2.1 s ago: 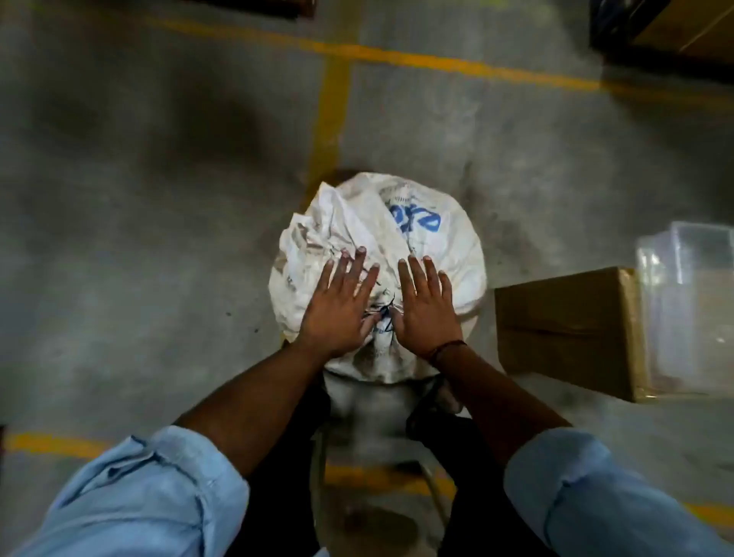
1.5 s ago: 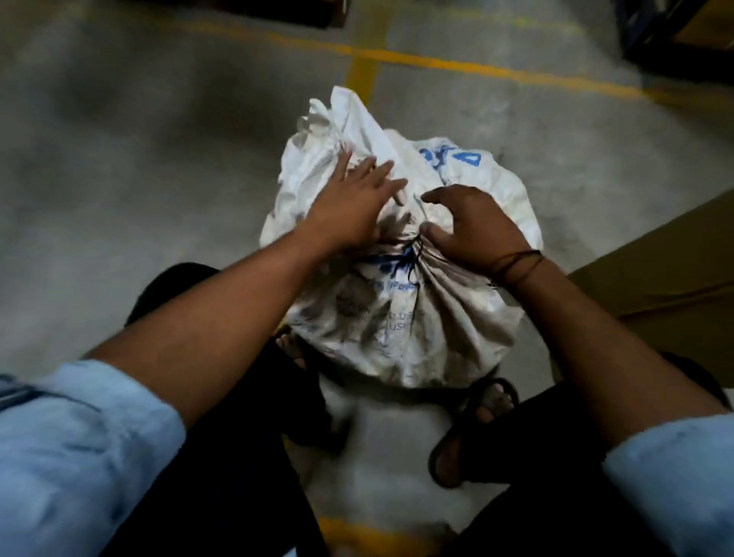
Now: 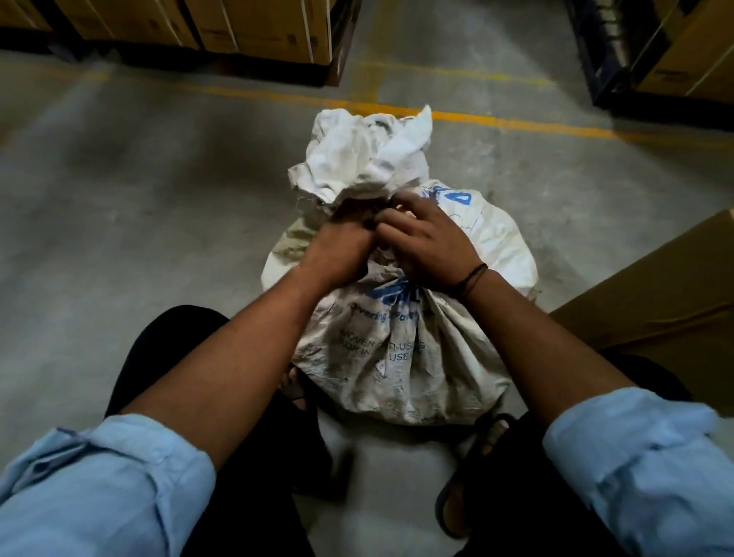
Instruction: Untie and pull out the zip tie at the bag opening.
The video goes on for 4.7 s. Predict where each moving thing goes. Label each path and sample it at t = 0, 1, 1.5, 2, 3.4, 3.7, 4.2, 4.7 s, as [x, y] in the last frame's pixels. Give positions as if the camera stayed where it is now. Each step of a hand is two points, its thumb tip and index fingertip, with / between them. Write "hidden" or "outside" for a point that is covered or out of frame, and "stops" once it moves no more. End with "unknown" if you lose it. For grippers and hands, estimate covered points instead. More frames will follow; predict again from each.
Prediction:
black zip tie: hidden [431, 272] [440, 271] [434, 266] [401, 267] [415, 261] [418, 266] [419, 270]
left hand: [361, 251]/[378, 238] [444, 284]/[425, 262] [443, 271]/[430, 271] [437, 273]/[421, 276] [378, 278]/[361, 264] [417, 248]/[396, 260] [404, 265]/[418, 265] [412, 265]/[421, 262]
right hand: [391, 233]/[380, 226] [436, 276]/[446, 237] [432, 286]/[440, 237] [444, 276]/[441, 236] [419, 263]/[417, 233] [422, 260]/[422, 232] stops

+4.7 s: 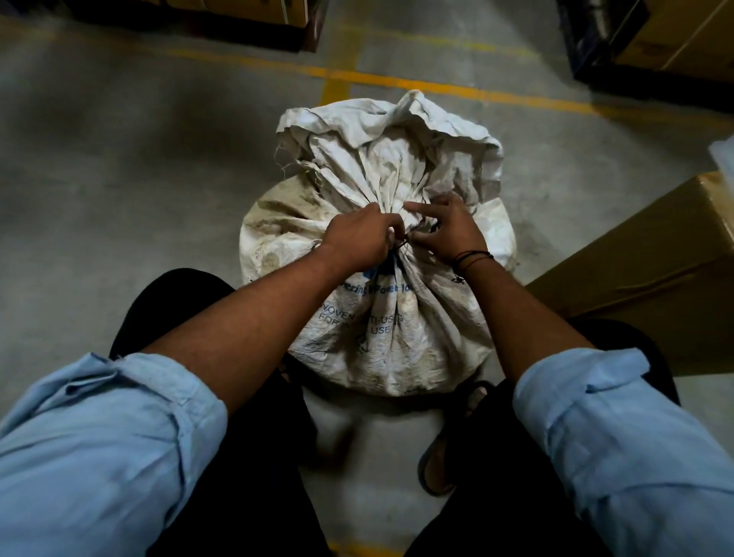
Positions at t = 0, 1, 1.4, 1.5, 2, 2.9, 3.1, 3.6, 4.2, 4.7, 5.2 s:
left hand: [395, 234]/[403, 231] [383, 240]/[399, 235] [378, 250]/[394, 244] [375, 251]/[392, 247] [394, 233]/[391, 228] [398, 244]/[389, 245] [387, 243]/[388, 241] [386, 244]/[380, 246] [403, 238]/[389, 238] [397, 244]/[382, 245] [394, 226]/[383, 239]

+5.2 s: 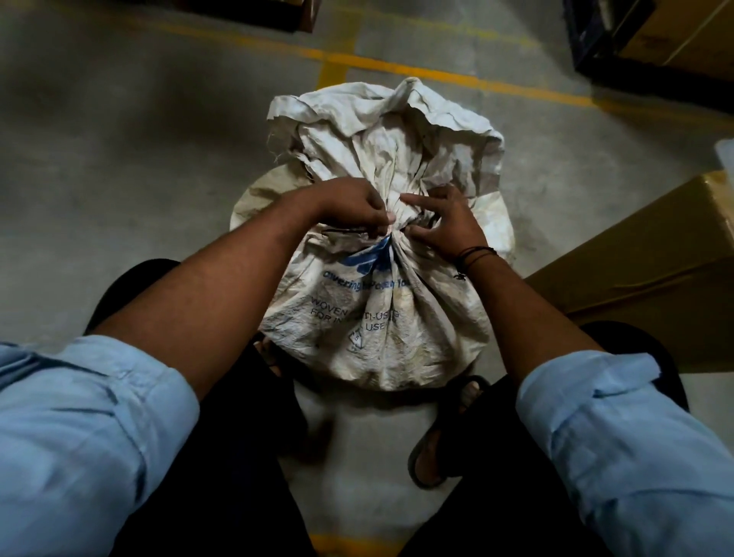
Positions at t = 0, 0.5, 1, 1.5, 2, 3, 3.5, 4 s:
black zip tie: [397, 230] [412, 225] [407, 228] [429, 212] [429, 198] outside outside outside
left hand: [392, 219]/[380, 232] [380, 228]/[383, 225] [382, 228]/[381, 225] [428, 227]/[430, 209] [434, 179]/[426, 198] outside/[641, 29] outside outside
right hand: [409, 231]/[405, 197] [429, 228]/[435, 221] [413, 233]/[410, 229] [441, 207]/[438, 216] [432, 210]/[421, 211] outside/[720, 195] outside outside

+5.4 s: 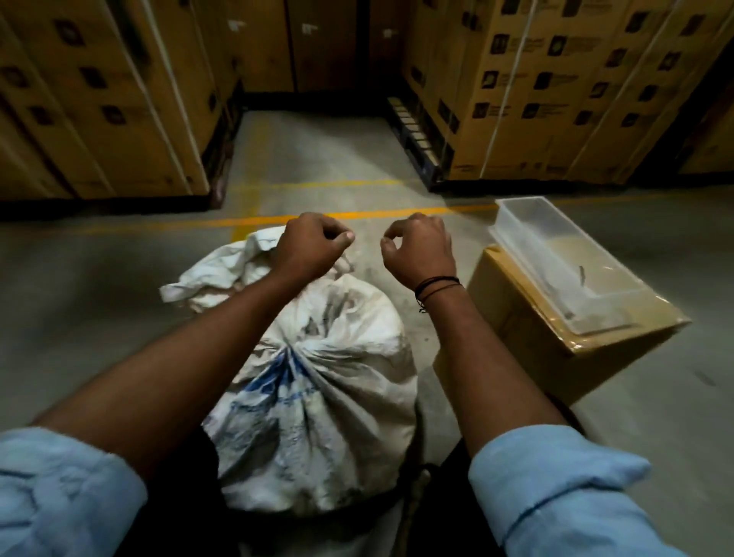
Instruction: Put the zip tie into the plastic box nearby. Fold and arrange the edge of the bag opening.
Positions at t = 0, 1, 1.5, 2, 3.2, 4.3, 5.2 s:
white woven sack: [307, 370] [270, 374] [262, 374] [248, 379] [252, 373] [255, 373] [254, 367]
left hand: [351, 235]/[349, 240] [243, 279]/[245, 285] [235, 257]/[238, 254] [268, 287]/[287, 291] [260, 280]/[263, 262] [279, 281]/[282, 263] [267, 286]/[269, 248]
right hand: [389, 239]/[388, 239] [304, 269]/[300, 260] [284, 253]/[283, 245] [287, 292]/[297, 313] [289, 274]/[266, 246] [296, 288]/[277, 260] [295, 262]/[280, 235]

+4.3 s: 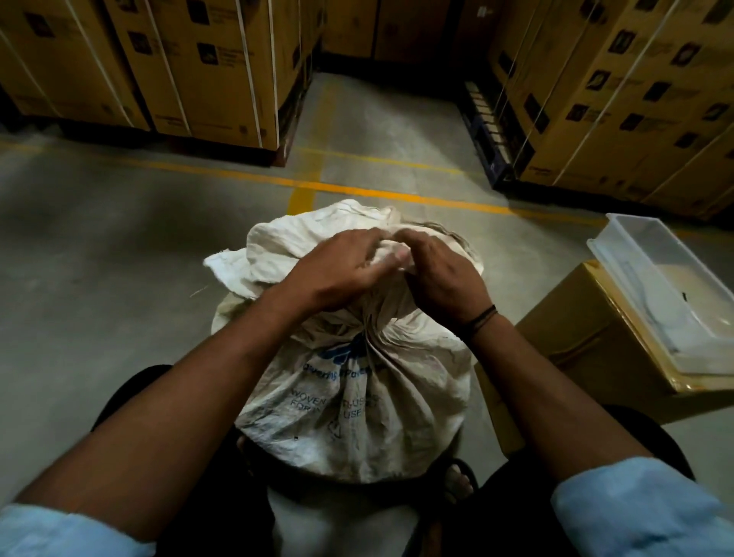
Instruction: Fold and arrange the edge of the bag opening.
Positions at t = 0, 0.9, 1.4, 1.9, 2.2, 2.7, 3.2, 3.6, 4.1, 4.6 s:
white woven sack: [350, 341] [352, 336] [350, 333] [354, 325] [351, 330] [359, 331] [370, 316] [366, 322] [374, 332] [376, 331]
left hand: [405, 255]/[397, 237] [384, 258]/[393, 219] [387, 257]/[378, 232] [398, 271]/[392, 225] [370, 265]/[377, 251] [398, 295]/[404, 258] [427, 305]/[417, 269] [405, 319]/[423, 280] [415, 306]/[439, 288] [368, 357]/[376, 302]
right hand: [406, 265]/[398, 233] [416, 238]/[408, 208] [390, 281]/[382, 220] [434, 234]/[411, 221] [424, 288]/[398, 236] [400, 321]/[427, 278] [457, 254]/[449, 250] [444, 325]/[444, 253] [452, 334]/[448, 257] [461, 309]/[439, 285]

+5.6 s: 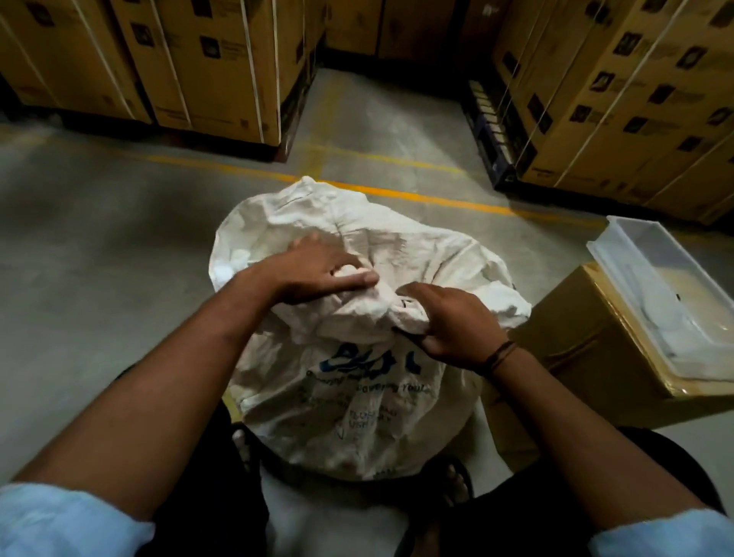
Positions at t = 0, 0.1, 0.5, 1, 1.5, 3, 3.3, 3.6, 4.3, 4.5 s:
white woven sack: [365, 327] [359, 327] [369, 322] [369, 350] [367, 351] [372, 333] [368, 333] [372, 328] [377, 340] [372, 342]
left hand: [377, 275]/[360, 282] [351, 248]/[331, 269] [410, 305]/[417, 254] [330, 259]/[387, 229] [388, 293]/[402, 222] [372, 364]/[367, 340] [359, 333]/[373, 329] [318, 323]/[319, 297] [371, 371]/[329, 351] [339, 358]/[304, 334]
right hand: [400, 333]/[398, 293] [413, 341]/[407, 299] [419, 329]/[419, 292] [402, 337]/[419, 258] [400, 280]/[395, 256] [393, 351]/[387, 330] [407, 390]/[397, 331] [417, 358]/[413, 317] [456, 253]/[471, 239] [432, 302]/[466, 295]

